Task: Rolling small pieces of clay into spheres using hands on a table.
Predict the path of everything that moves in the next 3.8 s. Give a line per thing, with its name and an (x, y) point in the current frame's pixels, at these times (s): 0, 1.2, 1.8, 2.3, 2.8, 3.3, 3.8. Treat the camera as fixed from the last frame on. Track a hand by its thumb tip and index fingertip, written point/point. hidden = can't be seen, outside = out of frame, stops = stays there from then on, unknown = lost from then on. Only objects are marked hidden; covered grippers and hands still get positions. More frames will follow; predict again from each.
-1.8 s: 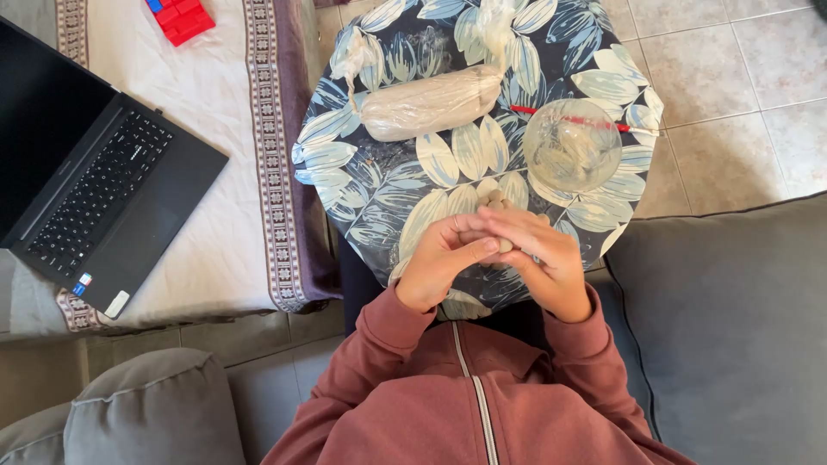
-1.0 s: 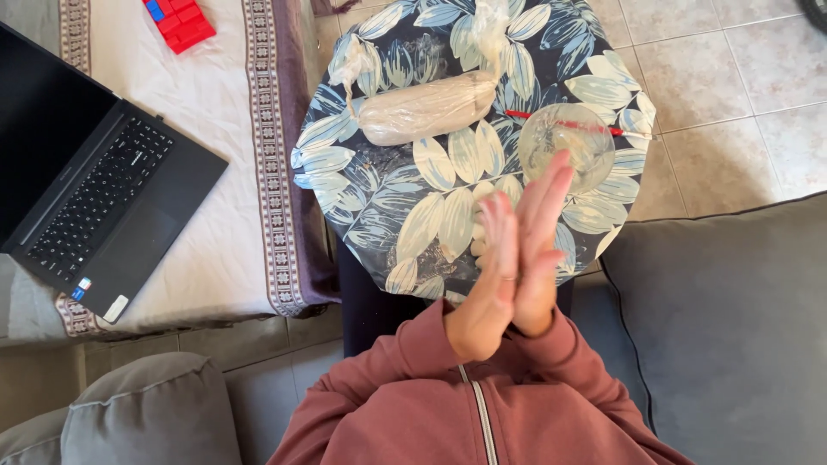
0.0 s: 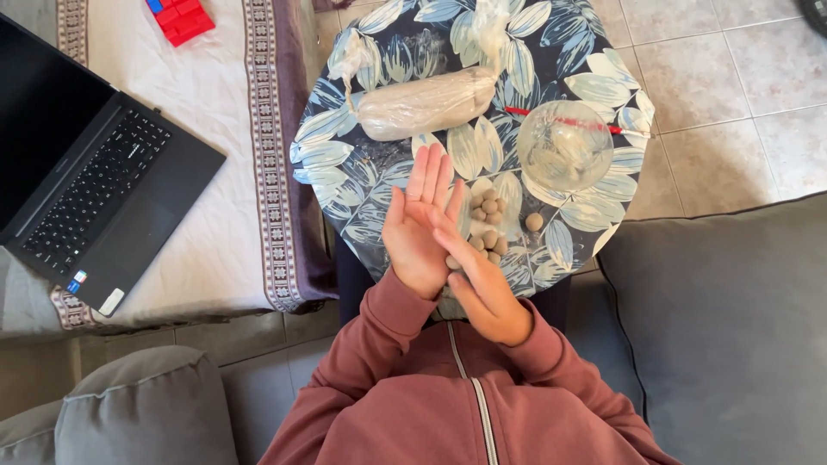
left hand: (396, 185)/(422, 148) (485, 267)/(486, 226) (485, 266)/(487, 223) (488, 260)/(488, 217) (494, 260)/(492, 211) (486, 259)/(491, 243) (485, 254)/(490, 238)
right hand: (442, 273)/(430, 223) (479, 255)/(490, 243) (480, 249)/(496, 237) (484, 240)/(498, 236) (489, 245)/(496, 239) (494, 255)/(511, 231) (485, 267)/(490, 242)

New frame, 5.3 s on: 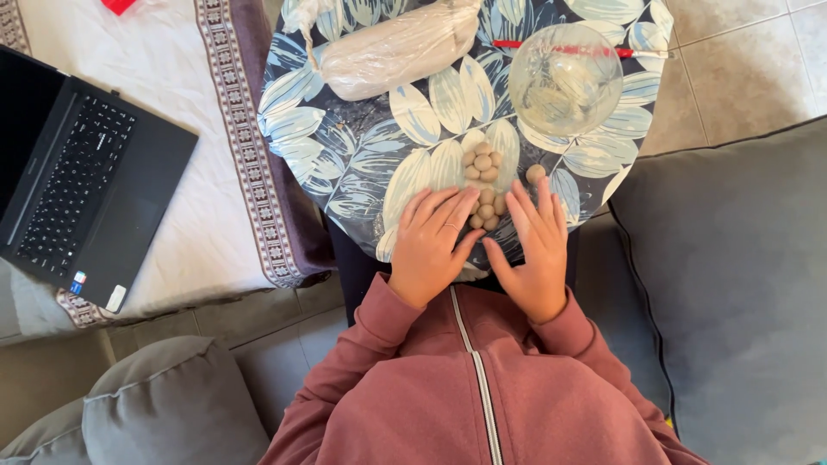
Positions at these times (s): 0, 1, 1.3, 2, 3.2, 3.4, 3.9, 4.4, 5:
cluster of small clay balls: (485, 209) (452, 212) (449, 211) (449, 208) (448, 214) stops
left hand: (486, 226)/(480, 184) (449, 232)/(443, 195) (447, 227)/(443, 191) (451, 224)/(444, 190) (441, 227)/(429, 197) (451, 253)/(416, 193) (453, 236)/(434, 177) (455, 234)/(437, 180) (474, 238)/(455, 166)
right hand: (483, 234)/(507, 190) (462, 219)/(467, 197) (461, 211)/(462, 196) (471, 211)/(477, 202) (468, 214)/(474, 197) (477, 223)/(481, 204) (471, 216)/(472, 195) (480, 235)/(475, 205) (536, 196)/(536, 180)

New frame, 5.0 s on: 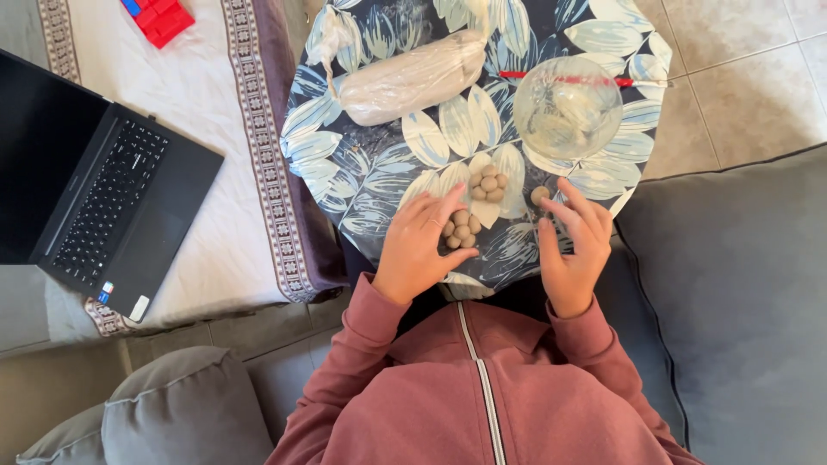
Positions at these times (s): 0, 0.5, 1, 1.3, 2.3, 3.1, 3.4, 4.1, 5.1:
cluster of small clay balls: (461, 229) (441, 180) (421, 187) stops
larger rounded clay lump: (540, 196) (539, 198) (544, 214) (556, 222) (489, 246) hidden hidden (554, 236) hidden
left hand: (482, 253)/(463, 184) (462, 202)/(430, 136) (324, 182)/(357, 170) (320, 183)/(354, 174) (484, 264)/(482, 244) (462, 267)/(477, 256) (459, 268)/(474, 256) (380, 245)/(384, 233) (451, 316)/(474, 224)
right hand: (542, 212)/(541, 197) (530, 207)/(538, 182) (518, 208)/(542, 203) (540, 212)/(552, 199) (493, 255)/(489, 228) (468, 271)/(475, 258) (472, 271)/(480, 259) (554, 238)/(560, 230) (523, 272)/(513, 180)

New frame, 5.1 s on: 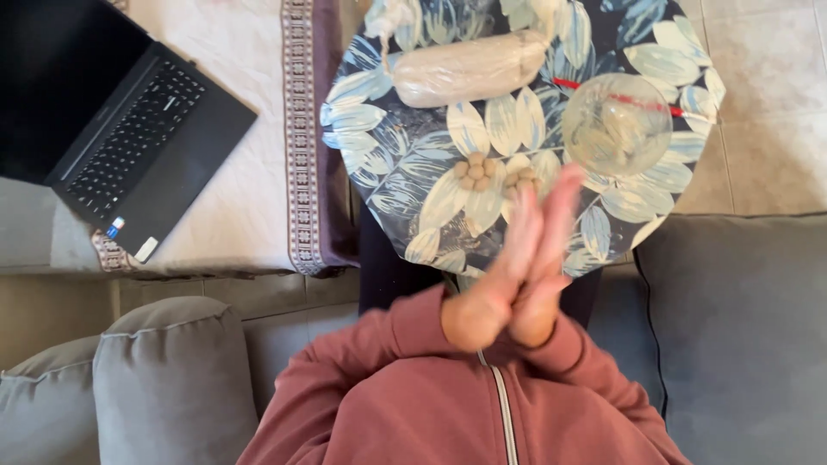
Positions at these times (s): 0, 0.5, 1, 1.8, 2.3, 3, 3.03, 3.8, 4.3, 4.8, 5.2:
left hand: (494, 294)/(531, 208) (550, 291)/(583, 180) (456, 185)/(500, 46) (583, 320)/(596, 187) (554, 270)/(557, 169) (472, 173)/(477, 103) (444, 162)/(454, 81) (522, 213)/(514, 134) (504, 216)/(513, 127) (517, 238)/(525, 199) (465, 196)/(474, 159)
right hand: (559, 267)/(559, 180) (683, 260)/(672, 142) (552, 303)/(545, 186) (687, 260)/(682, 105) (659, 207)/(615, 75) (535, 245)/(503, 159) (527, 259)/(492, 164) (599, 159)/(565, 78) (575, 173)/(539, 103) (625, 163)/(549, 96) (461, 236)/(470, 199)

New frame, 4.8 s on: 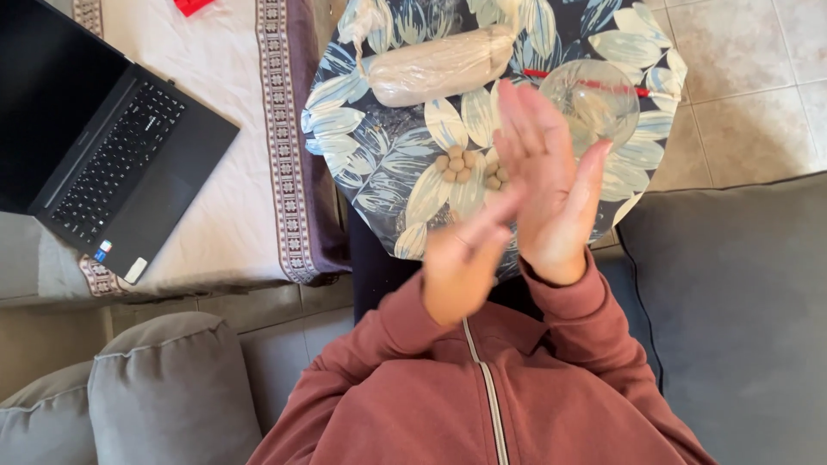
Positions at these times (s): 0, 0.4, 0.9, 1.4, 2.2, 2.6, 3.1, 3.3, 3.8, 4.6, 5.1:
cluster of small clay balls: (455, 164) (455, 164) (455, 164) (455, 164) (455, 164) (455, 164) (461, 161) (461, 162) (463, 173) (453, 198) (466, 200)
thin clay stem: hidden (460, 217) (473, 216) (466, 210) (467, 199) (465, 199) (464, 198) (464, 198) (474, 206) (482, 221) (494, 230)
left hand: (505, 236)/(509, 196) (451, 198)/(457, 162) (464, 215)/(465, 199) (467, 196)/(453, 191) (468, 200)/(460, 200) (461, 194)/(469, 156) (462, 189)/(468, 146) (461, 190)/(471, 153) (466, 209)/(469, 157) (457, 239)/(447, 194) (476, 243)/(468, 191)
right hand: (601, 154)/(524, 94) (451, 238)/(458, 201) (476, 224)/(479, 209) (465, 215)/(472, 210) (471, 211)/(474, 210) (464, 212)/(470, 207) (465, 211)/(468, 205) (467, 208)/(471, 203) (466, 207)/(482, 203) (488, 225)/(492, 219) (493, 230)/(490, 217)

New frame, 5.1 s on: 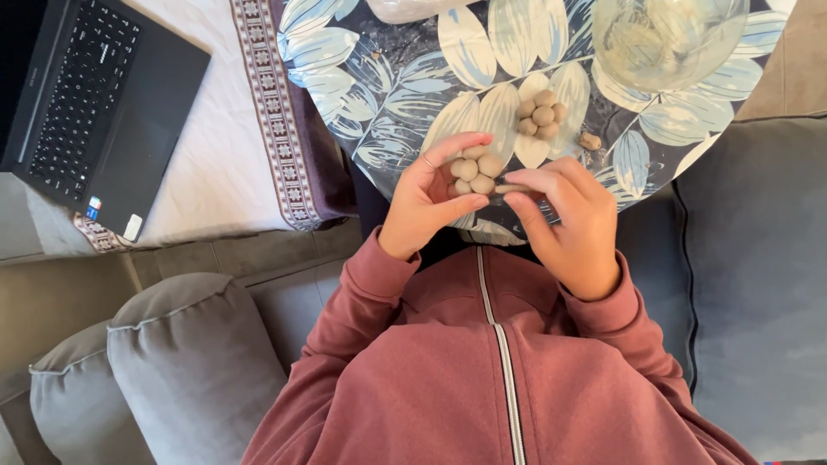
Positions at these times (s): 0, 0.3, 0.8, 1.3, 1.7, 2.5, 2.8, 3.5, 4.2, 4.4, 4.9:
thin clay stem: (510, 189) (507, 179) (507, 175) (505, 177) (518, 183) (507, 173) (499, 173) (493, 169) hidden hidden hidden
left hand: (486, 198)/(479, 129) (494, 196)/(477, 135) (496, 189)/(475, 137) (494, 189)/(476, 146) (497, 190)/(485, 156) (495, 184)/(488, 145) (489, 185)/(470, 128) (485, 190)/(480, 142) (490, 189)/(487, 136) stops
right hand: (508, 188)/(506, 171) (506, 181)/(510, 167) (501, 170)/(505, 165) (512, 175)/(507, 155) (498, 178)/(496, 180) (508, 175)/(505, 171) (497, 173)/(498, 161) (498, 158)/(495, 163) stops

